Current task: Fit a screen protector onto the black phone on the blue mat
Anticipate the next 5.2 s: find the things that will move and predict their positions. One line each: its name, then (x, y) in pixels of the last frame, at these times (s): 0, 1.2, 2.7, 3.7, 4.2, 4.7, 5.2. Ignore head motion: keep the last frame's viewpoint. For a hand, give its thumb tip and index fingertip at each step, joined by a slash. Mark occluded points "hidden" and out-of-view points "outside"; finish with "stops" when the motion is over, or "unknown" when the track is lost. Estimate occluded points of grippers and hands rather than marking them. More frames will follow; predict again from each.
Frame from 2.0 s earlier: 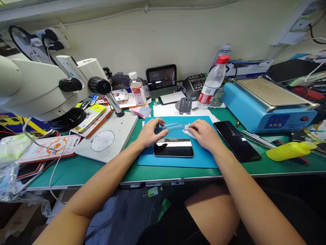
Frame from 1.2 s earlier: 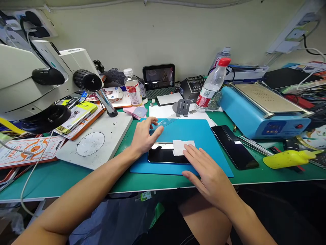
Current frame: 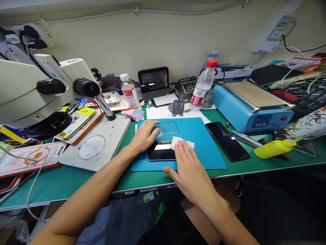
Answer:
white cleaning wipe: (182, 144) (171, 149) (157, 145) (159, 149) (159, 151) (185, 154) (185, 149)
left hand: (158, 128)/(161, 124) (155, 160)/(158, 135) (155, 162)/(153, 142) (158, 167)/(163, 131) (155, 169)/(162, 134) (156, 169)/(164, 136) (158, 160)/(164, 139)
right hand: (163, 168)/(173, 144) (155, 178)/(162, 152) (144, 174)/(149, 147) (150, 173)/(151, 154) (149, 173)/(148, 155) (176, 171)/(175, 154) (174, 168)/(177, 149)

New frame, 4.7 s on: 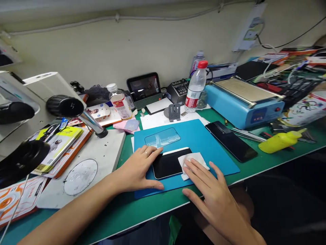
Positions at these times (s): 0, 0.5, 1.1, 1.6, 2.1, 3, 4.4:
white cleaning wipe: (193, 165) (192, 159) (160, 155) (175, 168) (186, 162) (180, 167) (183, 151)
left hand: (164, 190)/(166, 148) (164, 179)/(166, 150) (146, 149)/(152, 148) (153, 157)/(154, 157) (150, 150)/(156, 154) (149, 149)/(154, 151) (148, 151)/(156, 149)
right hand: (186, 187)/(181, 167) (184, 185)/(183, 161) (144, 182)/(150, 157) (170, 198)/(166, 174) (174, 190)/(174, 164) (172, 203)/(171, 171) (175, 180)/(176, 152)

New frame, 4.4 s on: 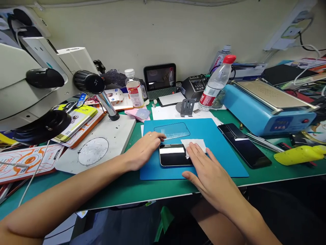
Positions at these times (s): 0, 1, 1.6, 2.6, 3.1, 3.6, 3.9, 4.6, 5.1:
white cleaning wipe: (194, 147) (180, 158) (185, 147) (202, 159) (181, 146) (184, 158) (200, 147) (188, 157) (202, 154)
left hand: (160, 139)/(166, 140) (161, 137)/(165, 141) (160, 136)/(165, 135) (170, 164)/(173, 140) (170, 161)/(173, 136) (169, 154)/(174, 144) (172, 167)/(174, 145) (160, 146)/(170, 136) (162, 150)/(173, 137)
right hand: (182, 172)/(186, 147) (163, 197)/(168, 163) (166, 172)/(176, 146) (184, 189)/(186, 161) (159, 179)/(168, 147) (173, 191)/(171, 164) (183, 174)/(186, 150) (177, 188)/(176, 162) (202, 161)/(198, 158)

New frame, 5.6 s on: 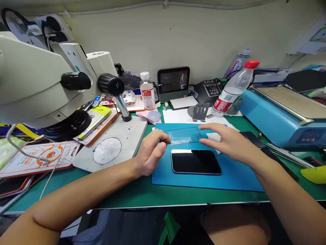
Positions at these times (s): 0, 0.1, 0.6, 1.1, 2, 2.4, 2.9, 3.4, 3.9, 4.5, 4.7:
clear glass screen protector: (184, 136) (185, 136) (193, 139) (195, 154) (196, 162) stops
left hand: (165, 144)/(170, 147) (164, 143)/(167, 147) (175, 145)/(173, 140) (188, 175)/(181, 139) (184, 175)/(176, 153) (184, 173)/(178, 151) (183, 174)/(177, 151) (184, 176)/(177, 153) stops
right hand: (201, 138)/(198, 129) (192, 143)/(187, 128) (201, 146)/(194, 133) (211, 164)/(203, 152) (206, 169)/(204, 139) (208, 170)/(204, 139) (208, 171)/(201, 147) (209, 171)/(201, 152) (208, 171)/(200, 152) (208, 174)/(204, 147) (208, 174)/(206, 149)

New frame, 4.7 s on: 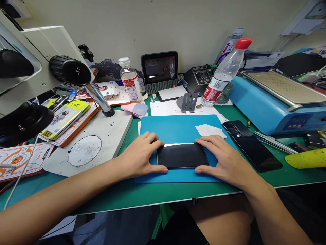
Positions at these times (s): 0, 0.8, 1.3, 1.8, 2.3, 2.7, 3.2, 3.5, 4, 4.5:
left hand: (168, 170)/(163, 148) (168, 170)/(163, 148) (166, 175)/(163, 146) (166, 175)/(163, 145) (164, 161)/(164, 146) (165, 165)/(164, 147) (165, 165)/(164, 146) (165, 167)/(164, 146) stops

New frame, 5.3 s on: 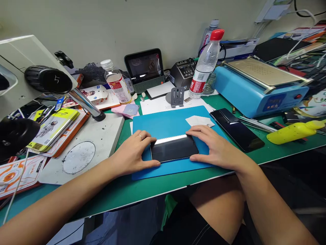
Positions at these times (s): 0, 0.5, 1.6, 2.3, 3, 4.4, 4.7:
right hand: (189, 158)/(184, 134) (189, 157)/(184, 133) (192, 159)/(185, 135) (190, 156)/(185, 134) (192, 159)/(186, 135) (190, 149)/(185, 130) (191, 141)/(186, 132)

